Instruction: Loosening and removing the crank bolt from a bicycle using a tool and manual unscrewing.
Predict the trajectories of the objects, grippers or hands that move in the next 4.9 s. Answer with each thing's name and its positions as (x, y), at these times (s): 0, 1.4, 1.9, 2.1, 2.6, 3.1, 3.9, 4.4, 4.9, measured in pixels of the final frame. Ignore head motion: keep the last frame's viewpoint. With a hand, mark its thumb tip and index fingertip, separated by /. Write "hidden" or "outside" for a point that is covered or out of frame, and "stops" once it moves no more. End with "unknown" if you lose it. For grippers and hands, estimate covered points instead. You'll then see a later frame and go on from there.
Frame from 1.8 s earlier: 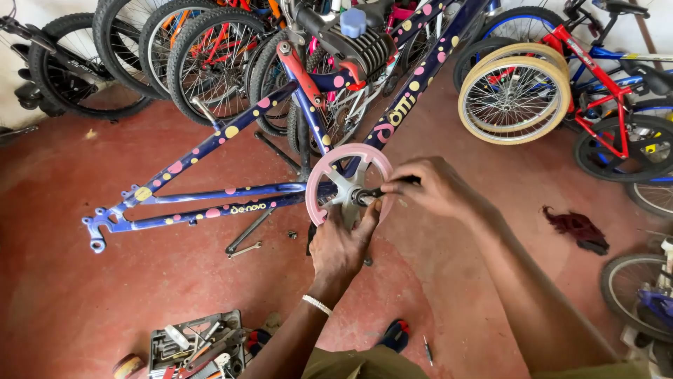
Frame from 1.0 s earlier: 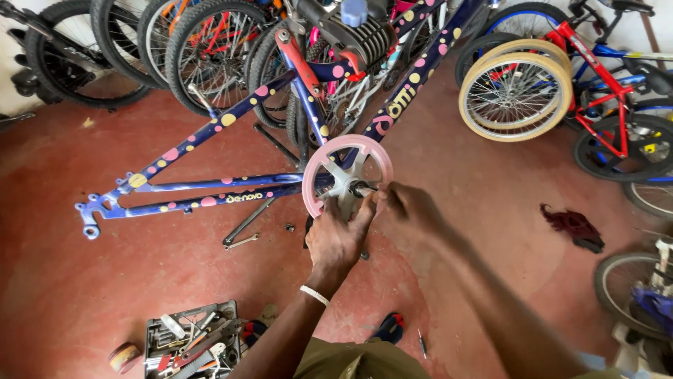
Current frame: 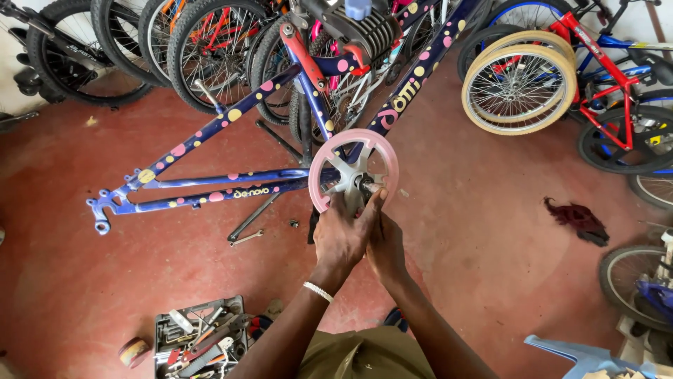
black-handled crank socket wrench: (369, 192) (381, 194) (378, 203) (375, 201) (378, 197) (383, 187) (384, 183) (383, 195) (371, 199)
pink chainring with silver crank arm: (353, 174) (369, 172) (359, 180) stops
left hand: (387, 192)/(355, 210) (390, 198)/(359, 208) (388, 209)/(358, 221) (382, 202)/(358, 225) (388, 200)/(359, 225) (389, 195)/(364, 217) (393, 194)/(363, 215) (392, 198)/(361, 216) (389, 203)/(357, 219)
right hand: (371, 209)/(364, 233) (382, 202)/(377, 219) (385, 216)/(377, 229) (384, 211)/(383, 230) (387, 204)/(384, 222) (389, 186)/(383, 184) (388, 183)/(388, 182) (385, 197)/(393, 209) (360, 216)/(364, 224)

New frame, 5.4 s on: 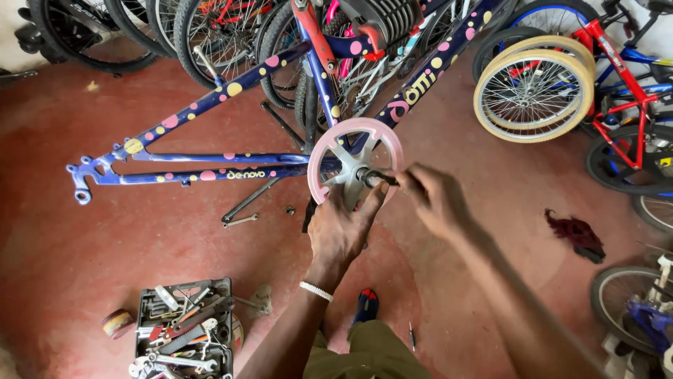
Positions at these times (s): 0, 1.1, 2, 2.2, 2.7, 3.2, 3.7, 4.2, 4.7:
black-handled crank socket wrench: (386, 179) (368, 186) (390, 163) (385, 175) (367, 184) (364, 183) (368, 172) (367, 178) (366, 181)
right hand: (398, 181)/(405, 190) (372, 217)/(362, 227) (394, 164)/(398, 161) (396, 186)/(394, 185) (366, 205)/(355, 226) (368, 216)/(358, 220) (362, 222)/(358, 218) (360, 223)/(352, 233) (358, 221)/(351, 230)

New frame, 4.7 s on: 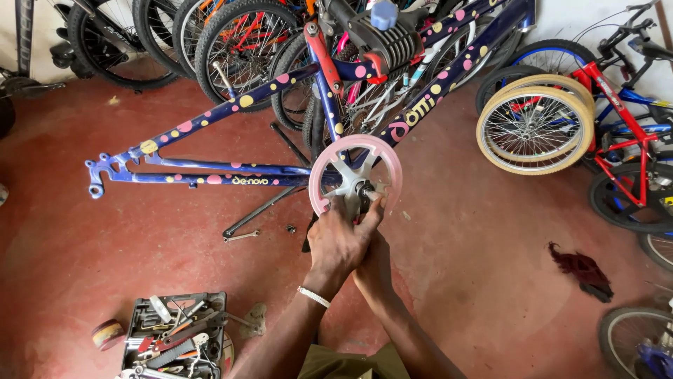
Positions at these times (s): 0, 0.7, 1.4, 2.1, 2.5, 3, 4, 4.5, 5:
black-handled crank socket wrench: (367, 197) (367, 196) (396, 182) (375, 198) (371, 199) (371, 196) (393, 176) stops
right hand: (357, 236)/(350, 245) (353, 235)/(351, 247) (393, 180)/(414, 177) (385, 216)/(385, 242) (370, 235)/(373, 262) (374, 223)/(368, 254) (403, 168)/(415, 151) (399, 163)/(409, 144) (403, 166)/(415, 154)

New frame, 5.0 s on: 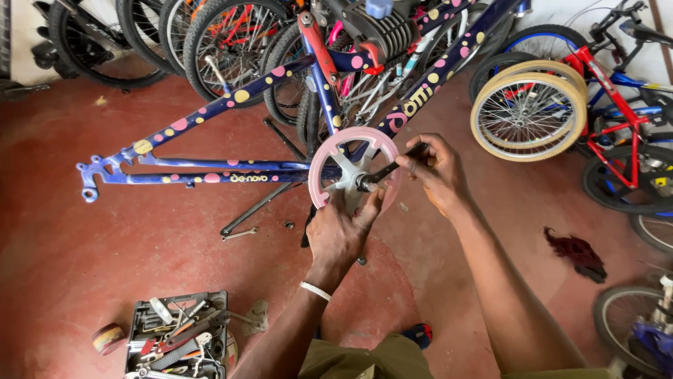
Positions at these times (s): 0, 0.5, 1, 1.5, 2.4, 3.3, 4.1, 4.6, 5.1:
black-handled crank socket wrench: (389, 168) (388, 171) (387, 185) (369, 194) (378, 160) (373, 194) (364, 201) (379, 204) (377, 203)
left hand: (381, 193)/(352, 210) (381, 190)/(353, 210) (383, 193)/(352, 208) (381, 193)/(348, 205) (378, 192)/(349, 206) (375, 190)/(345, 204) (347, 182)/(349, 214) (351, 201)/(351, 212) (349, 200)/(353, 220)
right hand: (398, 159)/(410, 146) (398, 160)/(409, 150) (391, 191)/(410, 188) (373, 223)/(369, 246) (385, 166)/(390, 148) (376, 210)/(391, 232) (355, 203)/(361, 218) (373, 206)/(380, 217) (368, 199)/(373, 217)

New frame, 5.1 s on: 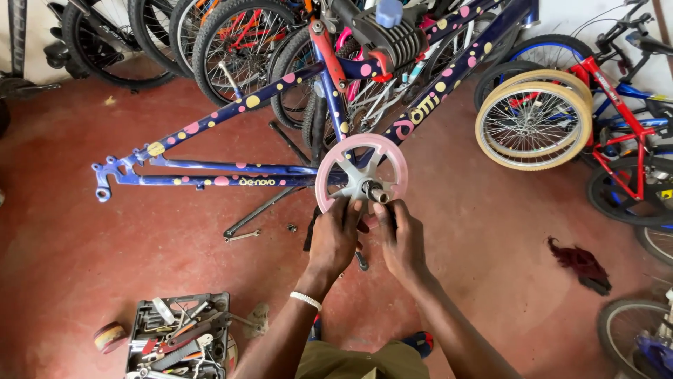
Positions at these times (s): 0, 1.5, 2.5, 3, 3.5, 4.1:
black-handled crank socket wrench: (385, 205) (373, 203) (395, 199) (382, 171) (389, 174) (389, 185)
left hand: (357, 202)/(361, 222) (332, 211)/(336, 222) (336, 203)/(340, 237) (327, 178)/(314, 212) (322, 219)/(309, 171) (318, 203)/(306, 183)
right hand: (377, 201)/(381, 219) (370, 206)/(363, 235) (392, 206)/(410, 209) (388, 174)/(409, 169) (387, 182)/(404, 159) (386, 185)/(409, 175)

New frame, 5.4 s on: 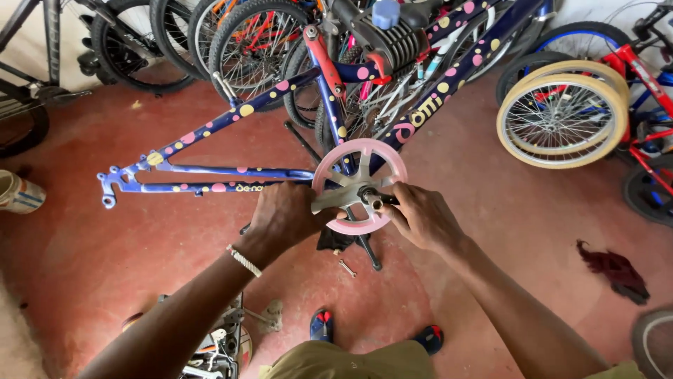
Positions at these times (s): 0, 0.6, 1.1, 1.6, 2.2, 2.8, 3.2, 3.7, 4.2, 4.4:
black-handled crank socket wrench: (387, 200) (383, 195) (374, 206) (379, 208) (361, 203) (368, 212) (370, 206) stops
left hand: (339, 215)/(307, 212) (352, 211)/(329, 231) (363, 224)/(343, 249) (351, 217)/(350, 247) (334, 210)/(347, 240) (363, 228)/(359, 248) (363, 228)/(355, 249) (365, 222)/(353, 240) (373, 213)/(349, 232) (372, 224)/(344, 238)
right hand: (379, 207)/(395, 202) (364, 197)/(387, 209) (361, 209)/(374, 224) (364, 212)/(382, 226) (358, 206)/(355, 232) (385, 208)/(362, 235) (382, 208)/(368, 231) (380, 199)/(372, 219) (388, 199)/(366, 217) (379, 200)/(383, 204)

